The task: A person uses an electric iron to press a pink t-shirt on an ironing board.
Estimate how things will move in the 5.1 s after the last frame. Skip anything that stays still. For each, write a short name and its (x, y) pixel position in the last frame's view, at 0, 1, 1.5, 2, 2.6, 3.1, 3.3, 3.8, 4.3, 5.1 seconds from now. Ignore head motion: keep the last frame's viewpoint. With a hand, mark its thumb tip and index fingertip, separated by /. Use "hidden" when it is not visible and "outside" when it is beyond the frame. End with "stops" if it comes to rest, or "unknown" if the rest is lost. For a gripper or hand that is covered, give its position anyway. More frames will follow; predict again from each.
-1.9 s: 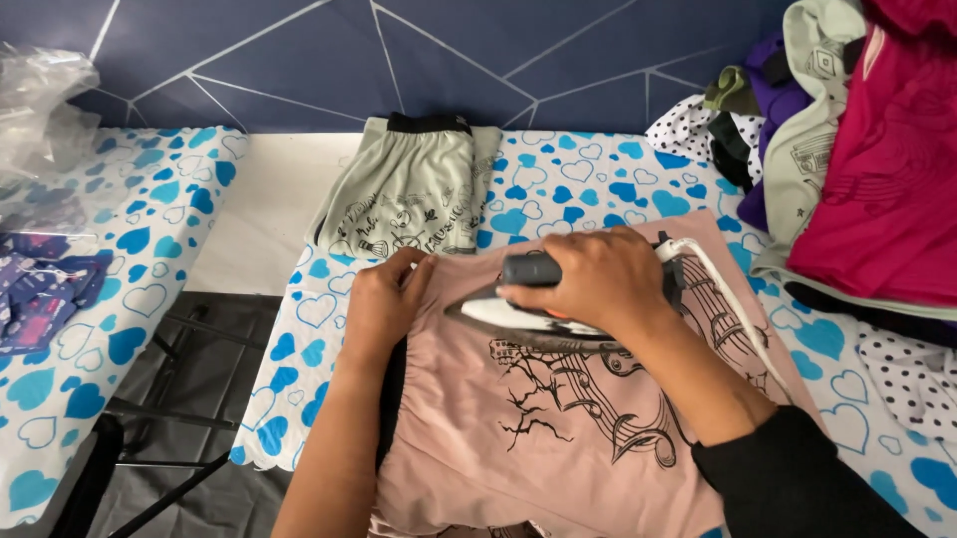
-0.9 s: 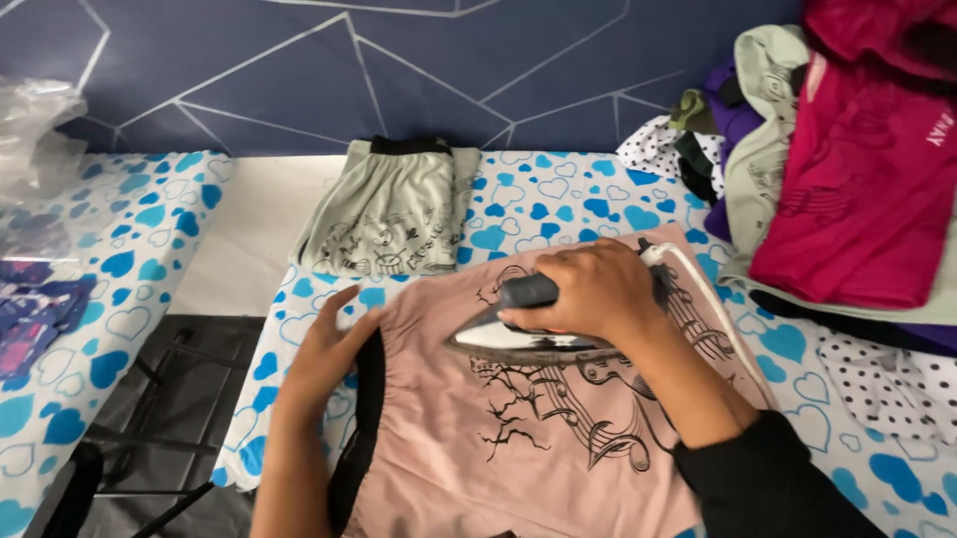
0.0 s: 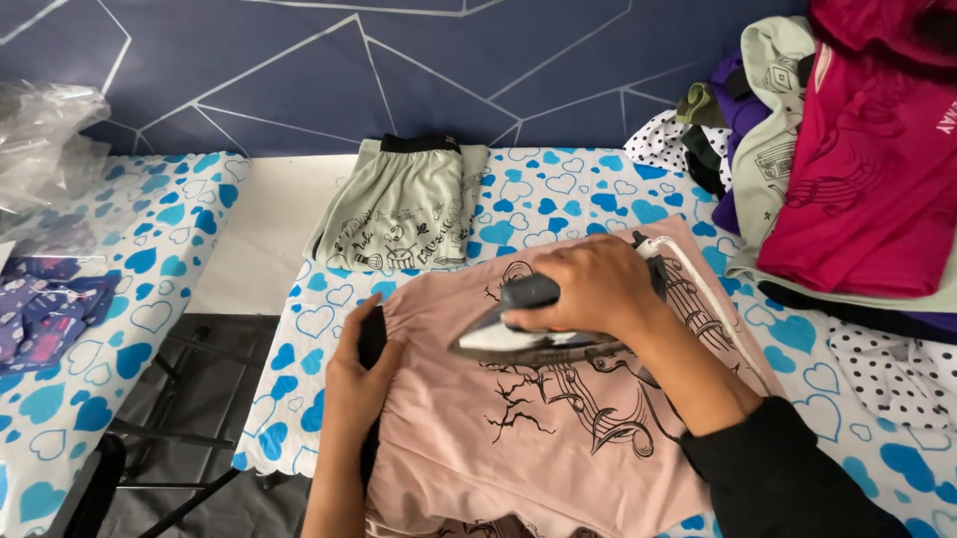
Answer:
electric iron with grey handle: (553, 323) (660, 317) (655, 335) (671, 398) (663, 376) (635, 368) (621, 374) (599, 368) (574, 377) (558, 359)
left hand: (402, 337)/(379, 290) (394, 346)/(412, 330) stops
right hand: (509, 324)/(541, 276) (615, 300)/(663, 278) (618, 322)/(660, 292) (641, 383)/(686, 343) (628, 358)/(678, 319) (589, 349)/(647, 320) (580, 360)/(628, 324) (545, 350)/(598, 322) (522, 371)/(570, 336) (500, 348)/(555, 311)

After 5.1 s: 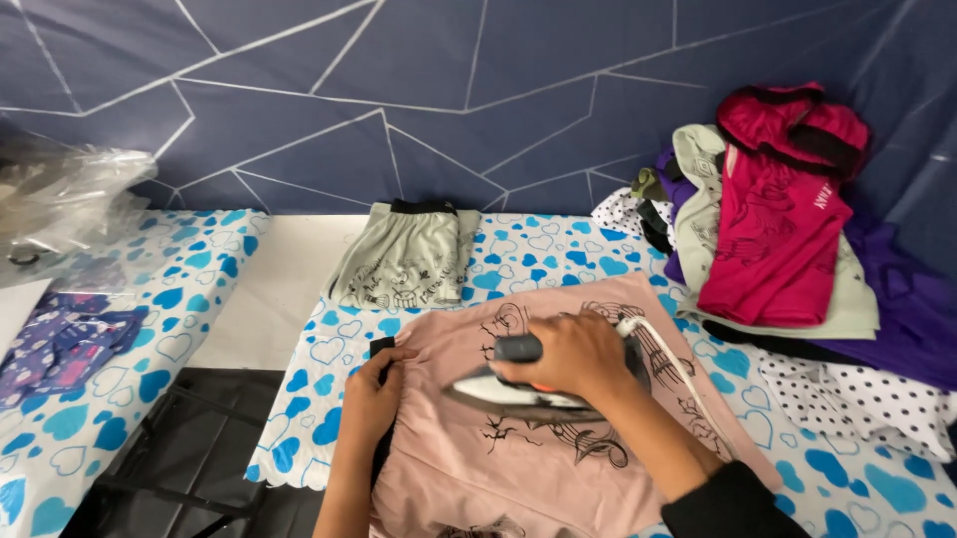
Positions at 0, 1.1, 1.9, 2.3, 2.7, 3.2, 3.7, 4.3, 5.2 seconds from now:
electric iron with grey handle: (541, 381) (528, 372) (531, 364) (530, 352) (533, 349) (537, 343) (614, 341) (632, 370) (622, 395)
right hand: (493, 369)/(538, 343) (482, 358)/(518, 328) (480, 348)/(518, 320) (483, 333)/(521, 308) (484, 331)/(524, 308) (495, 323)/(538, 312) (574, 314)/(627, 317) (598, 357)/(631, 327) (597, 391)/(624, 353)

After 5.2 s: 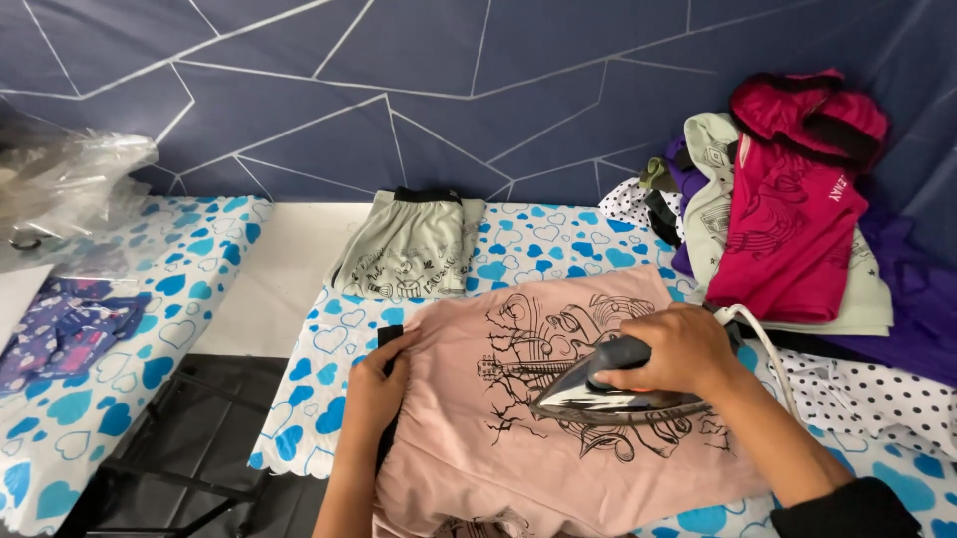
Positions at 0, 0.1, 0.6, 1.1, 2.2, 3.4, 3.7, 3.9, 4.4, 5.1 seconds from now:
electric iron with grey handle: (628, 387) (628, 378) (611, 383) (593, 362) (554, 332) (526, 334) (566, 334) (604, 329) (616, 344) (552, 342)
right hand: (603, 383)/(631, 344) (599, 370)/(630, 334) (582, 376)/(610, 337) (554, 346)/(591, 321) (509, 308)/(552, 295) (481, 314)/(518, 298) (520, 315)/(562, 306) (567, 302)/(611, 300) (583, 323)/(624, 308) (513, 319)/(552, 303)

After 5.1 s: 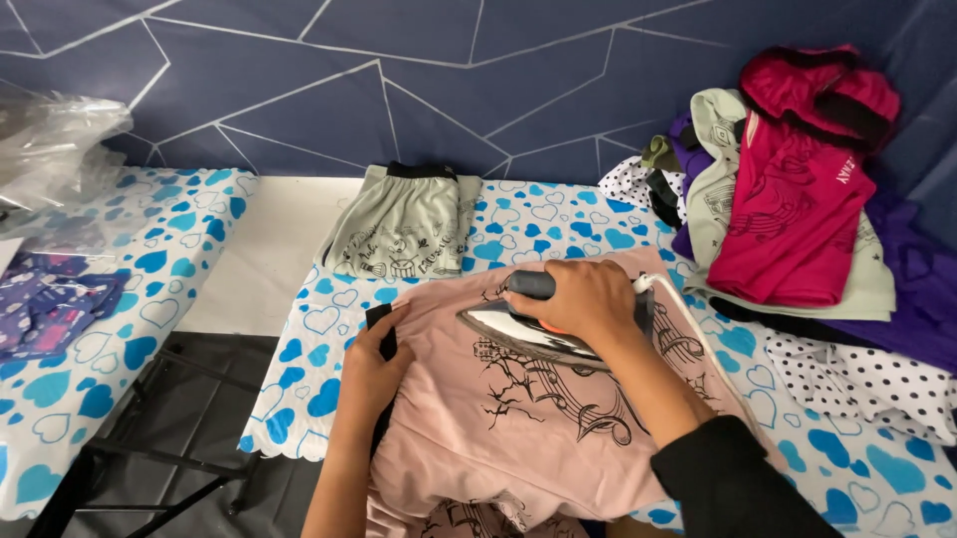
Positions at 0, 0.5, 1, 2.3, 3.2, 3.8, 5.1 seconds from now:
electric iron with grey handle: (550, 324) (530, 337) (526, 329) (674, 405) (675, 331) (652, 322) (591, 308)
right hand: (511, 300)/(550, 284) (488, 320)/(519, 300) (478, 317)/(517, 297) (646, 391)/(687, 363) (654, 282)/(705, 303) (625, 275)/(676, 288) (556, 282)/(603, 268)

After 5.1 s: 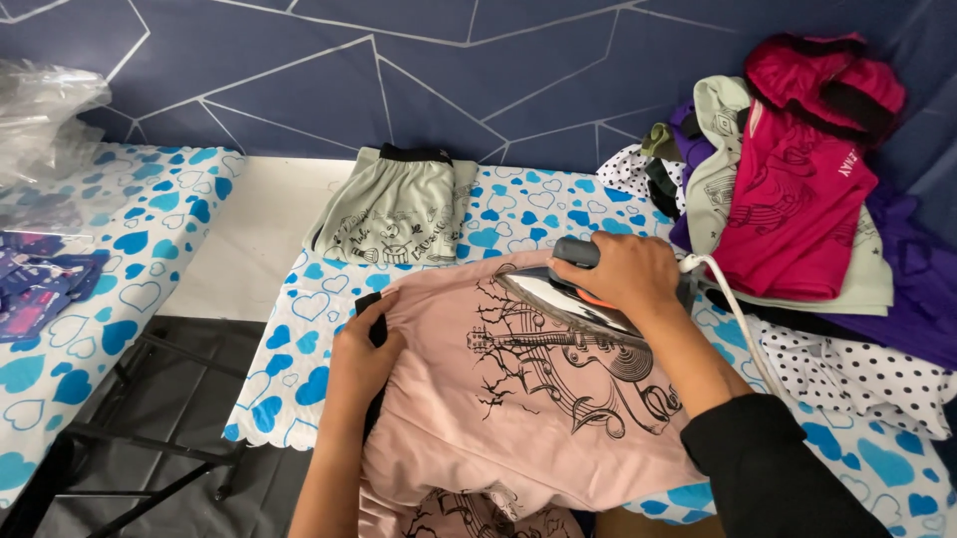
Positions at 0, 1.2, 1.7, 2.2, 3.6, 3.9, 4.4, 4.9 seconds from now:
electric iron with grey handle: (586, 296) (522, 304) (525, 330) (614, 315) (645, 347) (653, 400) (686, 319) (651, 283)
right hand: (551, 269)/(599, 255) (480, 286)/(515, 260) (483, 322)/(519, 295) (588, 297)/(628, 273) (615, 317)/(660, 305) (632, 400)/(655, 348) (670, 261)/(724, 286) (635, 229)/(681, 247)

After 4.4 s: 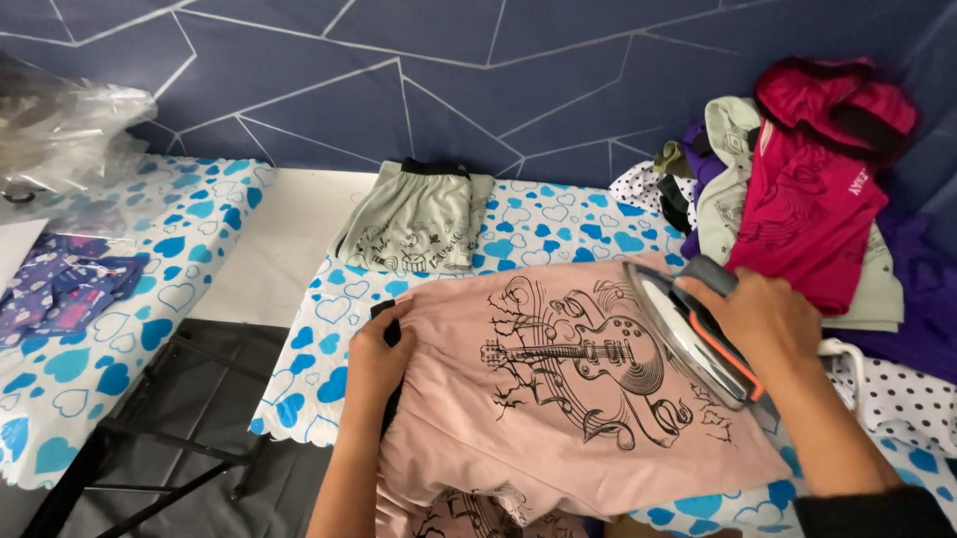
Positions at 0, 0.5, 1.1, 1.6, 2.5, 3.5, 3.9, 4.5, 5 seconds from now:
electric iron with grey handle: (695, 332) (662, 297) (657, 300) (668, 319) (655, 311) (641, 313) (645, 308) (640, 308) (630, 316)
right hand: (679, 275)/(734, 301) (646, 243)/(691, 261) (642, 247)/(689, 266) (653, 267)/(701, 289) (647, 272)/(692, 273) (622, 277)/(663, 269) (625, 269)/(669, 265) (625, 271)/(665, 264) (615, 282)/(651, 268)

